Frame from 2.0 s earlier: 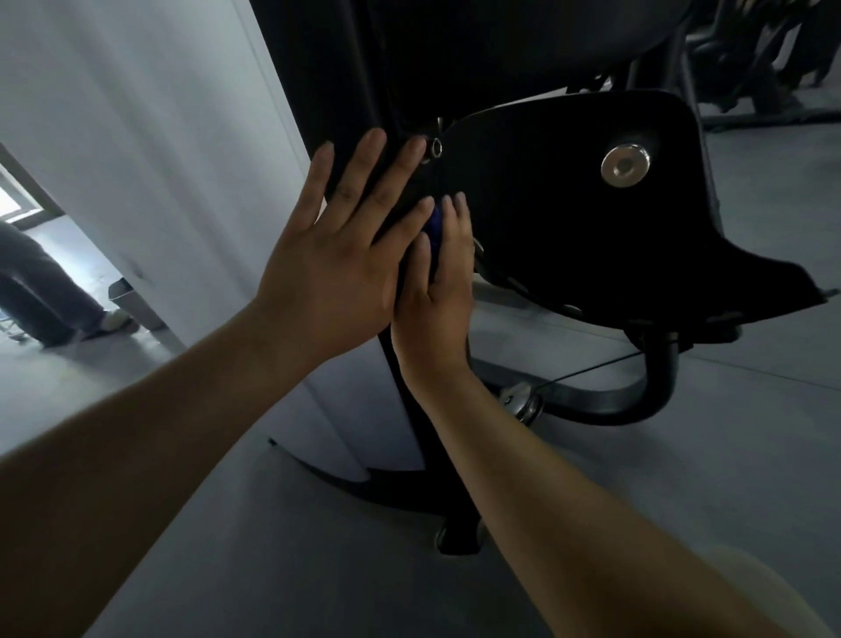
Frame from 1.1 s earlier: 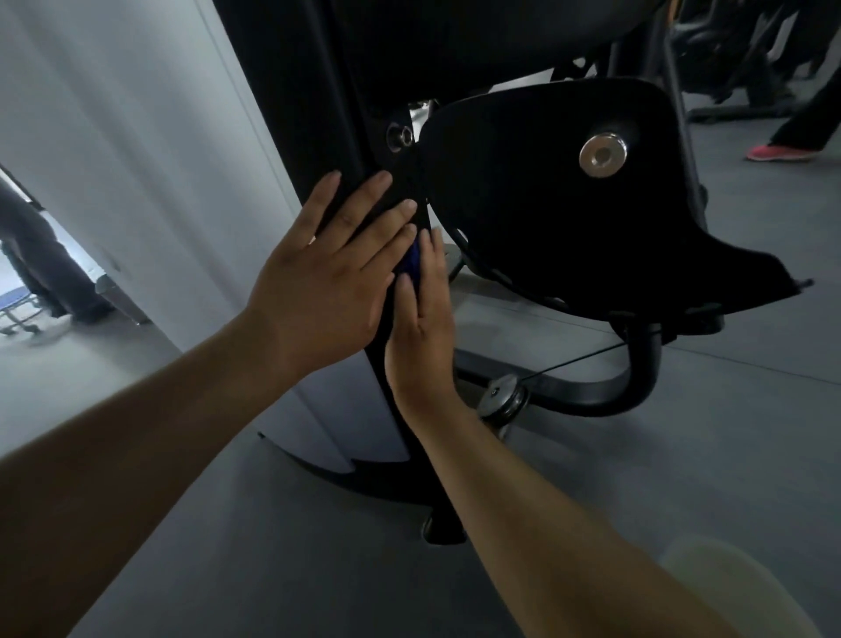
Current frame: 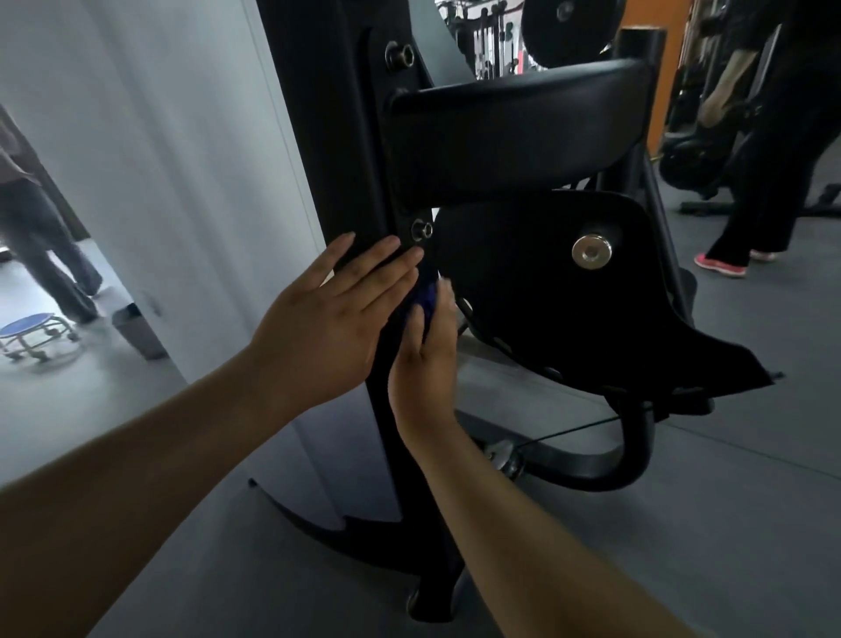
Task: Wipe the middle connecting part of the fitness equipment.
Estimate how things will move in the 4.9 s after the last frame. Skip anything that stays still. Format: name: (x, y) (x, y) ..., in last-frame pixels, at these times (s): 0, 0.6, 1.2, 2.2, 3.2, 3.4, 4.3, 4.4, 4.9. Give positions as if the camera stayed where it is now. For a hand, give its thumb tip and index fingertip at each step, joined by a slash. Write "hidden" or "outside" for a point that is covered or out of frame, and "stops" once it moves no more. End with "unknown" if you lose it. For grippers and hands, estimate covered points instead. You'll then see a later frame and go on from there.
blue cleaning cloth: (427, 299) (386, 329) (431, 271) (436, 366) (441, 401) (435, 382) (439, 409) (457, 391) (440, 416)
left hand: (389, 315)/(414, 258) (385, 314)/(413, 257) (385, 318)/(416, 267) (418, 350)/(435, 299) (428, 383)/(439, 337) (433, 388)/(440, 342) (437, 401)/(443, 357) stops
right hand: (417, 309)/(439, 280) (378, 343)/(411, 301) (428, 288)/(447, 259) (432, 372)/(451, 346) (436, 406)/(455, 381) (432, 395)/(449, 367) (438, 414)/(456, 389) (456, 397)/(466, 381) (437, 420)/(454, 397)

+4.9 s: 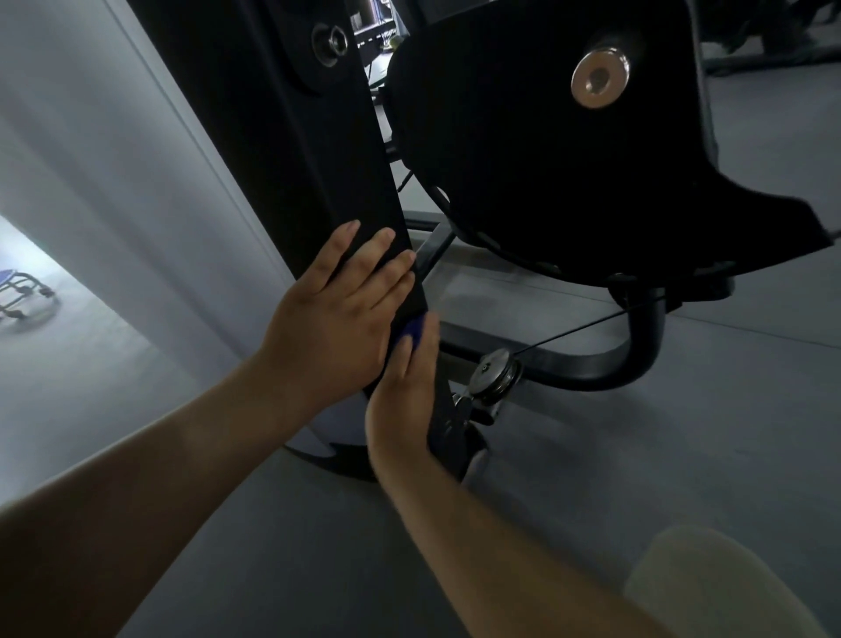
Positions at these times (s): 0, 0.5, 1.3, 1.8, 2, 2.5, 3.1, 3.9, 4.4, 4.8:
blue cleaning cloth: (413, 332) (407, 327) (421, 365) (441, 396) (431, 384) (439, 396) (442, 409) (440, 391) (462, 395) (471, 406)
left hand: (404, 314)/(410, 258) (401, 322)/(408, 265) (423, 355)/(429, 311) (418, 382)/(428, 343) (423, 381)/(429, 344) (421, 384)/(431, 344) (417, 393)/(429, 352) (421, 406)/(428, 366) (436, 423)/(442, 384) (440, 428)/(448, 389)
right hand: (408, 336)/(429, 307) (403, 337)/(424, 301) (415, 374)/(433, 338) (438, 400)/(451, 373) (429, 386)/(447, 355) (435, 403)/(448, 372) (440, 414)/(453, 388) (434, 395)/(451, 370) (462, 399)/(460, 384) (472, 408)/(462, 406)

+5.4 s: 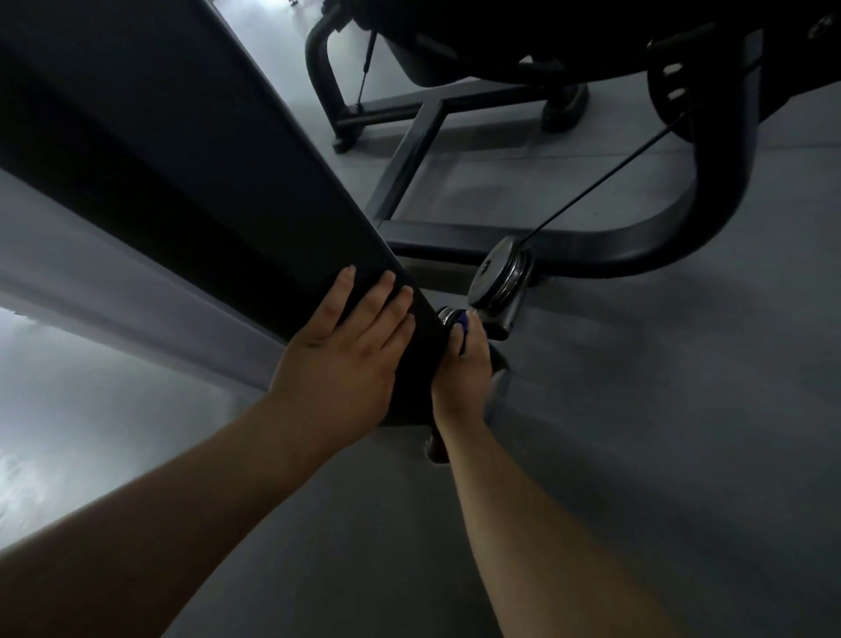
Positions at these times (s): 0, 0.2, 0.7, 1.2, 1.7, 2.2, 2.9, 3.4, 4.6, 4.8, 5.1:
blue cleaning cloth: (461, 324) (473, 324) (469, 344) (465, 326) (461, 372) (481, 395) (499, 360) (499, 357) (496, 394) (494, 403) (481, 429)
left hand: (399, 358)/(406, 301) (399, 355)/(404, 300) (400, 358)/(409, 303) (401, 361)/(413, 303) (410, 372)/(421, 313) (426, 393)/(437, 338) (424, 393)/(434, 342) (424, 389)/(431, 339) (432, 395)/(444, 345) (432, 393)/(444, 341) (433, 399)/(443, 347)
right hand: (462, 329)/(460, 311) (474, 325)/(452, 330) (467, 344)/(444, 354) (467, 333)/(459, 321) (444, 377)/(460, 351) (467, 401)/(483, 375) (477, 378)/(475, 358) (477, 375)/(472, 360) (475, 409)/(491, 375) (471, 420)/(490, 386) (470, 448)/(473, 415)

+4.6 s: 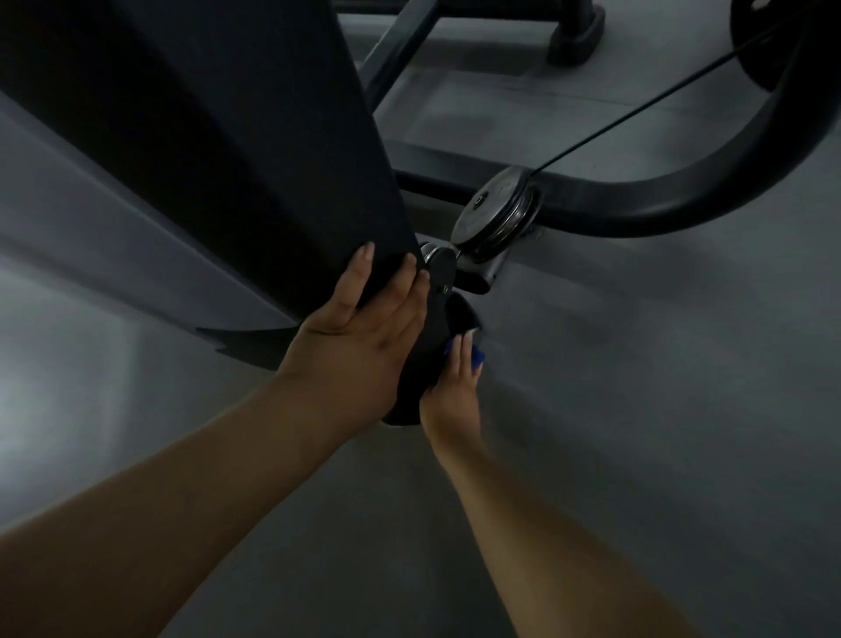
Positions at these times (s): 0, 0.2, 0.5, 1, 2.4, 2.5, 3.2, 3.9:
blue cleaning cloth: (468, 354) (465, 363) (446, 391) (394, 408) (402, 409) (423, 409) (473, 337) (435, 374)
left hand: (408, 349)/(429, 286) (408, 346)/(429, 280) (408, 354)/(427, 289) (358, 350)/(399, 297) (360, 356)/(402, 307) (364, 353)/(397, 305) (367, 368)/(409, 308) (342, 377)/(400, 306)
right hand: (442, 368)/(465, 332) (435, 380)/(462, 343) (431, 411)/(439, 375) (427, 428)/(389, 413) (429, 423)/(389, 415) (450, 422)/(410, 414) (452, 367)/(470, 322) (428, 401)/(437, 363)

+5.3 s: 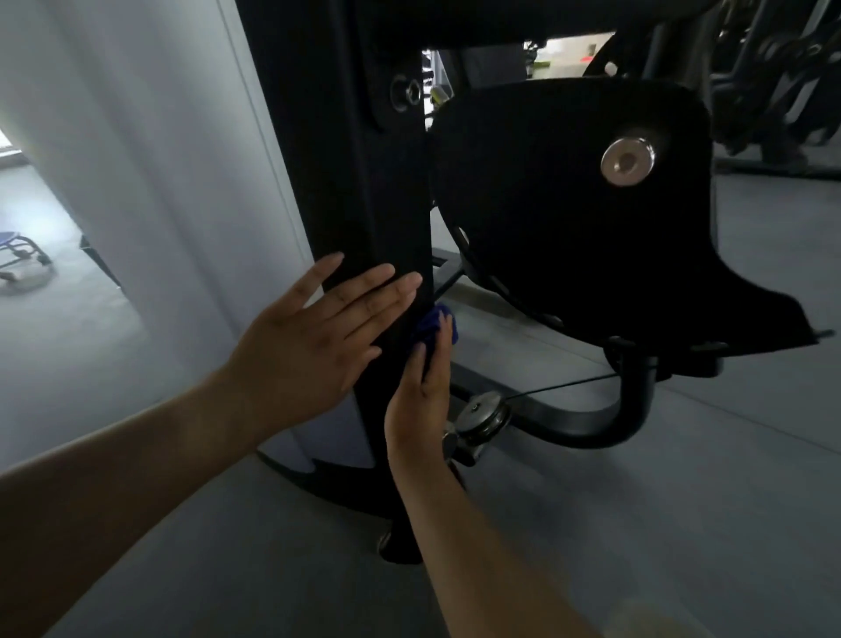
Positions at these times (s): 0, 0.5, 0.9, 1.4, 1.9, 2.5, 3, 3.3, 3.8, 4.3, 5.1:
blue cleaning cloth: (436, 328) (405, 304) (362, 264) (323, 165) outside outside outside outside outside outside hidden
left hand: (379, 344)/(404, 281) (336, 255)/(350, 174) (285, 209)/(311, 127) (240, 160)/(225, 47) (227, 110)/outside (214, 71)/outside (205, 43)/outside (204, 43)/outside outside outside outside
right hand: (423, 347)/(441, 313) (380, 337)/(398, 278) (342, 311)/(327, 250) (316, 216)/(289, 142) (288, 97)/outside (250, 42)/outside outside (259, 42)/outside outside outside unknown

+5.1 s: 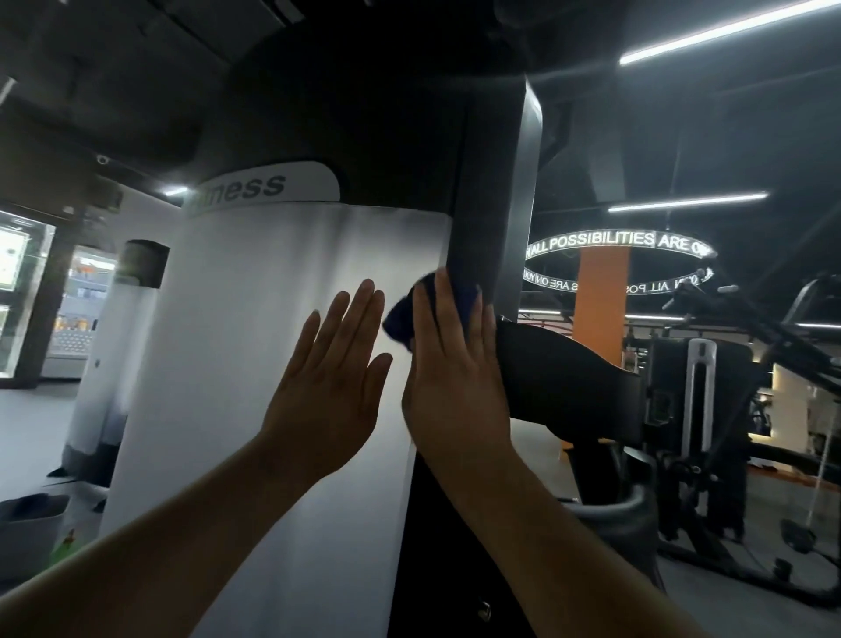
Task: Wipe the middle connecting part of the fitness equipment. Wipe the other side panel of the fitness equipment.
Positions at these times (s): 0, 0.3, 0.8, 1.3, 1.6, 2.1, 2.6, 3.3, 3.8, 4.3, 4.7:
blue cleaning cloth: (431, 309) (461, 235) (490, 89) (468, 26) (480, 18) (424, 14) (340, 13) (249, 67) (255, 93) (221, 113) (223, 96)
left hand: (379, 357)/(371, 298) (398, 251)/(389, 199) (436, 77)/(431, 35) (444, 33)/(434, 11) (435, 18)/(433, 2) (395, 12)/outside (307, 28)/(306, 17) (225, 126)/(229, 102) (203, 139)/(208, 111) (195, 149)/(205, 129) (204, 139)/(214, 119)
right hand: (426, 357)/(435, 279) (439, 284)/(470, 211) (467, 118)/(489, 75) (476, 15)/(473, 28) (469, 3)/(464, 29) (420, 0)/(424, 21) (344, 4)/(347, 12) (262, 82)/(246, 54) (252, 116)/(242, 84) (224, 134)/(207, 99) (219, 115)/(221, 85)

